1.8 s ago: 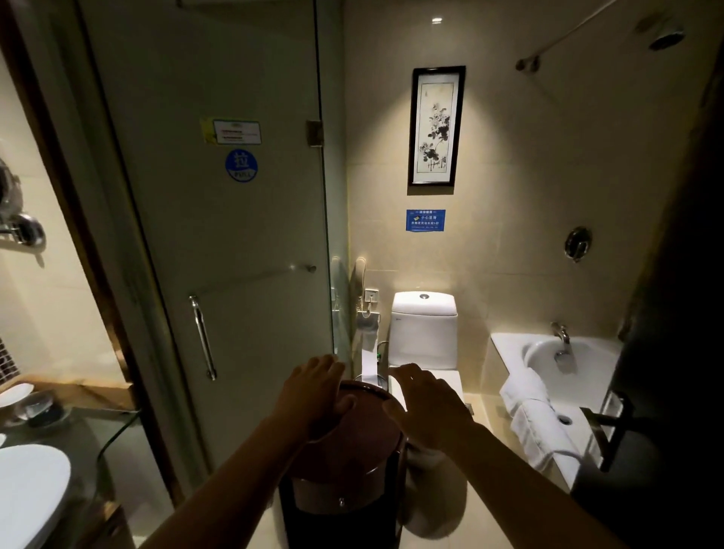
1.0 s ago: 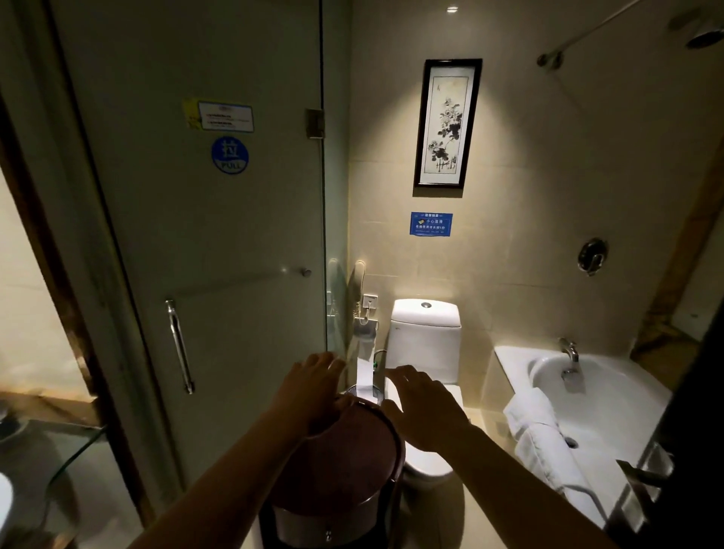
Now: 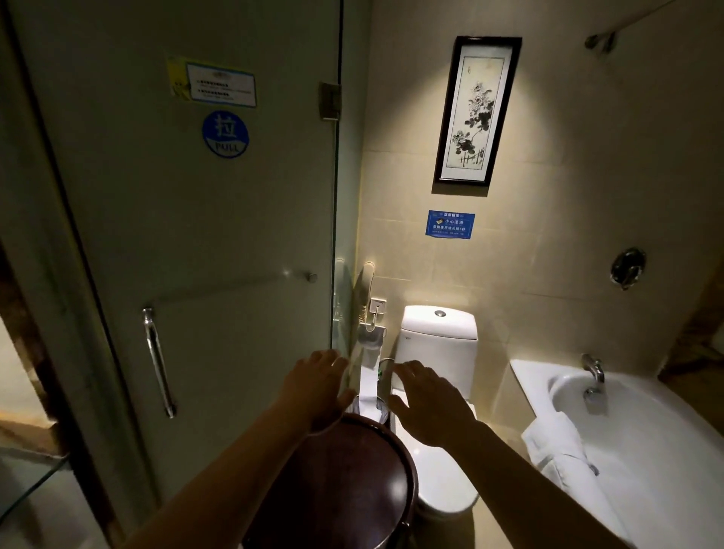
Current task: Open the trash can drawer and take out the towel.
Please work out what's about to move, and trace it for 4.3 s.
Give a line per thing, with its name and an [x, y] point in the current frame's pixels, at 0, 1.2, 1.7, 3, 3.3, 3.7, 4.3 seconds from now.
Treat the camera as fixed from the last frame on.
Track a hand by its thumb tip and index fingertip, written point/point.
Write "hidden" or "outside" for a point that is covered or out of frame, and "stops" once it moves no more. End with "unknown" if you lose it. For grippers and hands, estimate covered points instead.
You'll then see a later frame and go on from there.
left hand: [356, 385]/[351, 354] [332, 313]/[329, 297] [340, 303]/[338, 289] [327, 529]/[323, 498] outside/[327, 519] outside/[325, 534] outside
right hand: [387, 393]/[389, 364] [345, 324]/[348, 303] [349, 314]/[352, 298] [344, 528]/[342, 506] outside/[337, 530] outside/[330, 542] outside

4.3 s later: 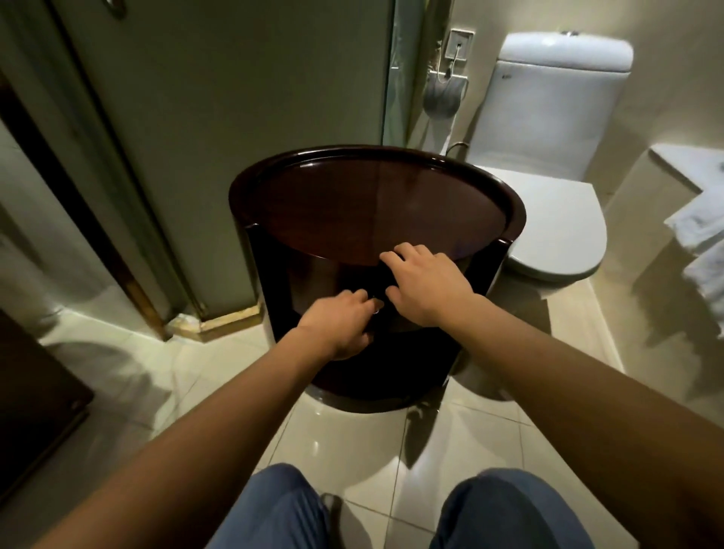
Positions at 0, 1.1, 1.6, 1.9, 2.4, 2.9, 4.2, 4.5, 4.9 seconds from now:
dark wooden drawer: [368, 306] [375, 334] [377, 372] [373, 405] [375, 446] [378, 312] stops
white towel: hidden [381, 308] [381, 308] [381, 308] [381, 308] [377, 367] [395, 325] [403, 260] [403, 194]
left hand: [374, 332]/[380, 300] [362, 303]/[370, 256] [351, 345]/[354, 295] [347, 384]/[344, 376] [333, 432]/[316, 448] [347, 423]/[377, 334] [355, 310]/[376, 277] [359, 242]/[381, 205] [365, 171]/[384, 139]
right hand: [386, 285]/[382, 250] [391, 304]/[400, 258] [392, 346]/[405, 300] [395, 387]/[400, 360] [401, 448]/[404, 466] [390, 431]/[379, 335] [397, 314]/[394, 275] [412, 248]/[401, 199] [422, 178]/[405, 134]

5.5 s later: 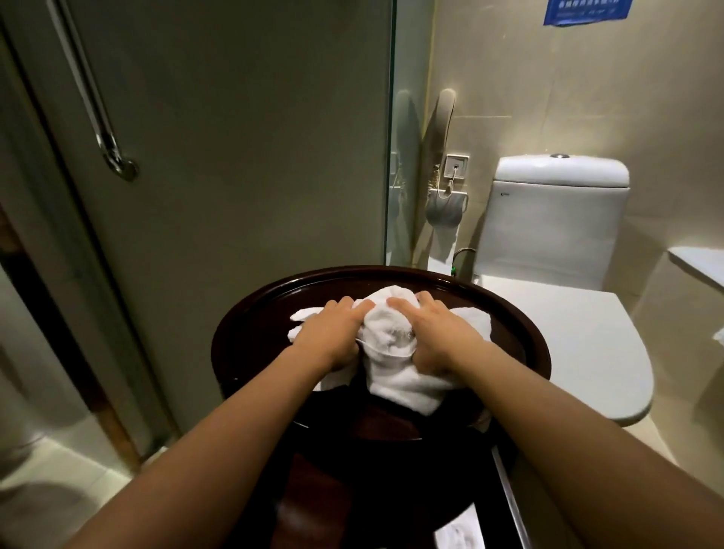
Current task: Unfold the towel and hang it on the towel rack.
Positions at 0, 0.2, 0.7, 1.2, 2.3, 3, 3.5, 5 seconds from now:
dark wooden drawer: [379, 509] [379, 509] [379, 509] outside [372, 536] [373, 473] stops
left hand: [353, 337]/[369, 306] [353, 346]/[367, 299] [366, 537]/[371, 423] outside [373, 521]/[369, 408] [359, 455]/[363, 408] [365, 455]/[369, 405] [401, 201]/[381, 182]
right hand: [416, 352]/[390, 297] [416, 349]/[395, 287] outside/[379, 442] outside [370, 520]/[383, 416] [405, 473]/[387, 421] [391, 474]/[380, 416] [416, 221]/[412, 198]

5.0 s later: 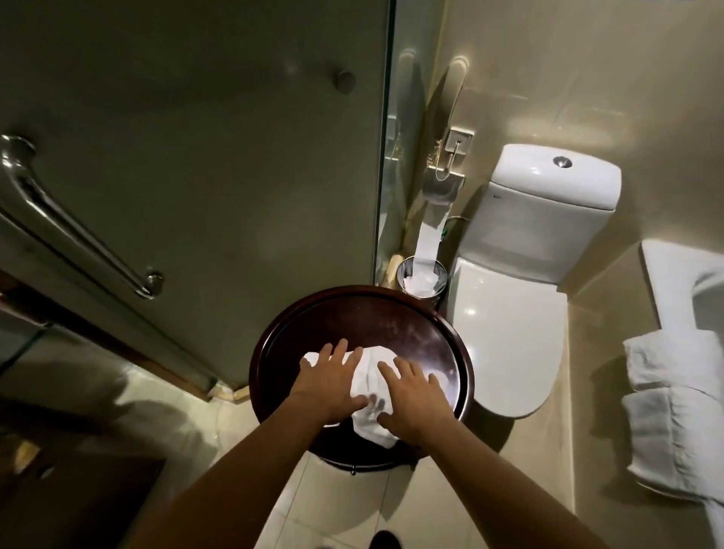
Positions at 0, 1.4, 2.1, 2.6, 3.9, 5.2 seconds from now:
white towel: [371, 391] [345, 360] [16, 412] outside outside outside
left hand: [368, 395]/[360, 343] [328, 357]/[333, 316] outside outside outside outside
right hand: [377, 408]/[381, 360] [353, 370]/[351, 326] [26, 428]/outside outside outside outside

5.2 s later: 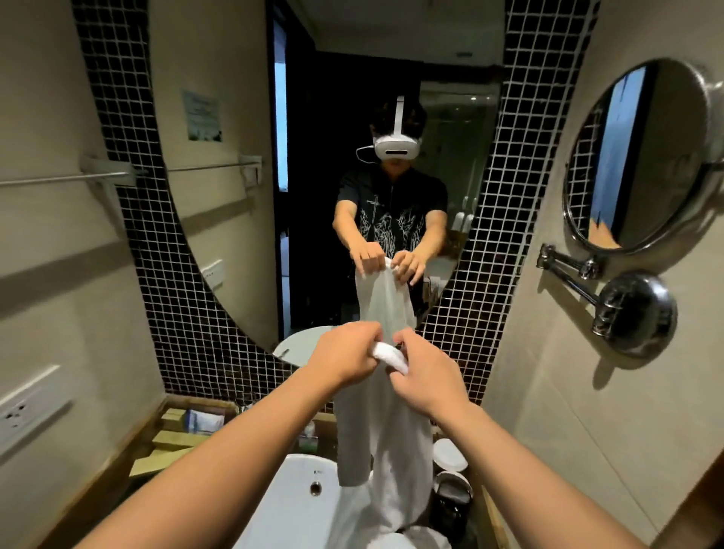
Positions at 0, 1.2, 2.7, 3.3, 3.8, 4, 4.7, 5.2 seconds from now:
white towel: [387, 447] [350, 436] [290, 379] [272, 380] [281, 377] [278, 378] [295, 375] [308, 376]
left hand: [376, 352]/[377, 346] [278, 325]/[283, 330] [235, 287]/[229, 287] [304, 277]/[289, 284] [290, 275]/[299, 283] [295, 282]/[303, 286] [286, 306]/[268, 305] [279, 316]/[280, 294]
right hand: [397, 368]/[394, 348] [413, 318]/[404, 318] [363, 277]/[365, 284] [306, 275]/[298, 283] [312, 282]/[305, 291] [283, 288]/[298, 298] [324, 279]/[309, 287] [338, 277]/[321, 283]

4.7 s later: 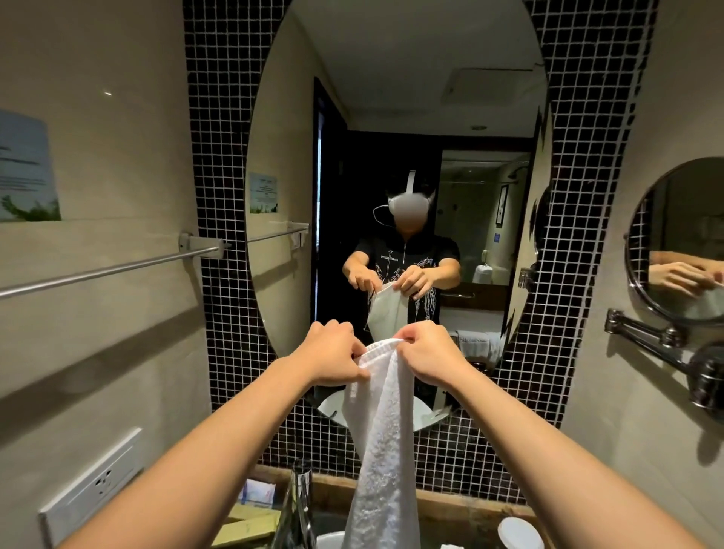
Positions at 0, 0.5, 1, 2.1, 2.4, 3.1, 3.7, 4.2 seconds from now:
white towel: [382, 444] [395, 444] [393, 448] [141, 456] [2, 447] outside outside outside
left hand: [369, 372]/[352, 371] [362, 382]/[362, 360] [361, 335]/[352, 343] [70, 269]/[61, 282] outside outside outside outside
right hand: [404, 345]/[390, 353] [418, 344]/[402, 349] [430, 332]/[420, 336] [190, 260]/[182, 256] [58, 196]/[53, 192] outside outside outside

